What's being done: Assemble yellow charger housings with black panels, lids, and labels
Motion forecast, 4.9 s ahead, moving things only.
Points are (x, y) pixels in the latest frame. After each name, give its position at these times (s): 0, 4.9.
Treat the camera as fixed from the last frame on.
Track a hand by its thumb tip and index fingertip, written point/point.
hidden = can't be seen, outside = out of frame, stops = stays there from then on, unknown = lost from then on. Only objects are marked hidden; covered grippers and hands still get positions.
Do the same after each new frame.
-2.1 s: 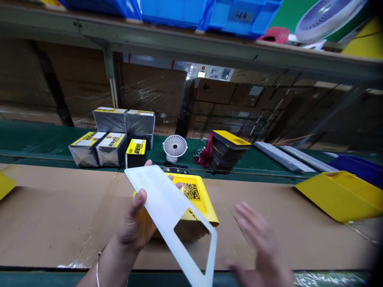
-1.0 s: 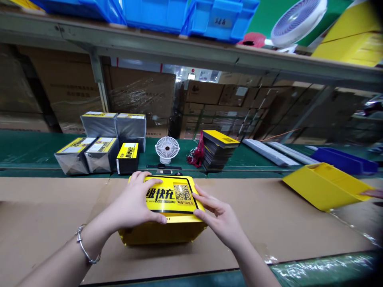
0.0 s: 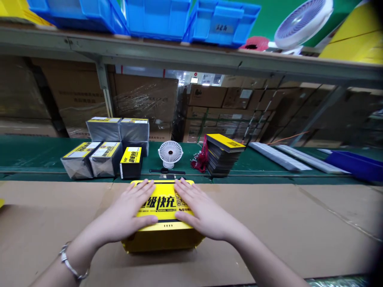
yellow charger housing: (163, 222) (337, 208)
yellow and black QR code panel with wire: (226, 141) outside
right hand: (179, 216)/(176, 186) outside

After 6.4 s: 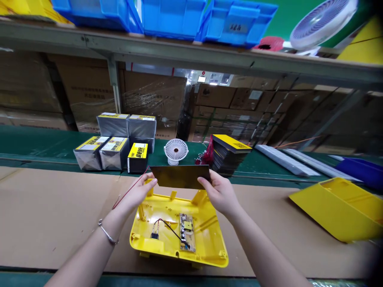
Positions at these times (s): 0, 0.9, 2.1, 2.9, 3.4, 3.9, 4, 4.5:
yellow charger housing: (178, 226) (191, 232) (190, 236) (174, 213) (175, 211) (175, 210) (175, 211) (192, 208)
yellow and black QR code panel with wire: (179, 177) (172, 193) (172, 197) (173, 197) (174, 196) (174, 195) (175, 196) (194, 194)
yellow label with black lettering: (138, 151) (138, 151) (138, 151) (138, 151) (138, 151) (136, 154) (137, 152) (174, 218)
left hand: (157, 178)/(154, 174) (159, 186)/(166, 184) (162, 190)/(158, 189) (154, 215)/(155, 181) (154, 162)/(151, 165) (136, 163)/(135, 160) (133, 157)/(132, 156) (145, 165)/(146, 159)
right hand: (199, 177)/(196, 173) (183, 192)/(171, 181) (186, 194)/(182, 192) (197, 214)/(195, 204) (188, 182)/(187, 179) (189, 179)/(189, 181) (187, 182)/(188, 180) (190, 180)/(189, 176)

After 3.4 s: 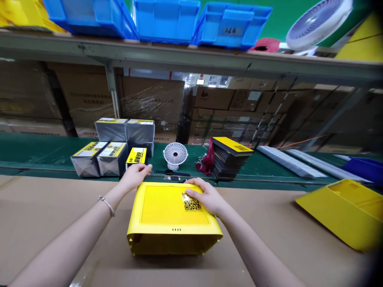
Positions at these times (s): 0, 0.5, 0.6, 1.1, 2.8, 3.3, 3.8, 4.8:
yellow charger housing: (174, 221) (174, 220) (174, 221) (191, 218) (181, 219) (181, 219) (181, 219) (171, 224)
yellow and black QR code panel with wire: (172, 205) (172, 204) (173, 205) (193, 202) (175, 211) (175, 211) (175, 211) hidden
yellow label with black lettering: (137, 155) (133, 159) (134, 157) (168, 235) (137, 218) (122, 203) (138, 232) (171, 202)
left hand: (152, 168)/(149, 170) (133, 169)/(132, 166) (130, 163)/(129, 161) (139, 174)/(140, 167) (104, 183)/(148, 169) (88, 175)/(124, 159) (96, 196)/(149, 169) (175, 234)/(170, 191)

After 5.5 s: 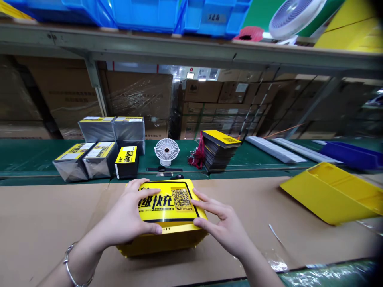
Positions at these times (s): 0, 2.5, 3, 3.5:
yellow charger housing: (164, 221) hidden hidden (181, 209)
yellow label with black lettering: (163, 201) hidden hidden (178, 199)
thin white paper strip: (276, 235) outside hidden hidden
right hand: (195, 219)/(191, 201) outside unknown

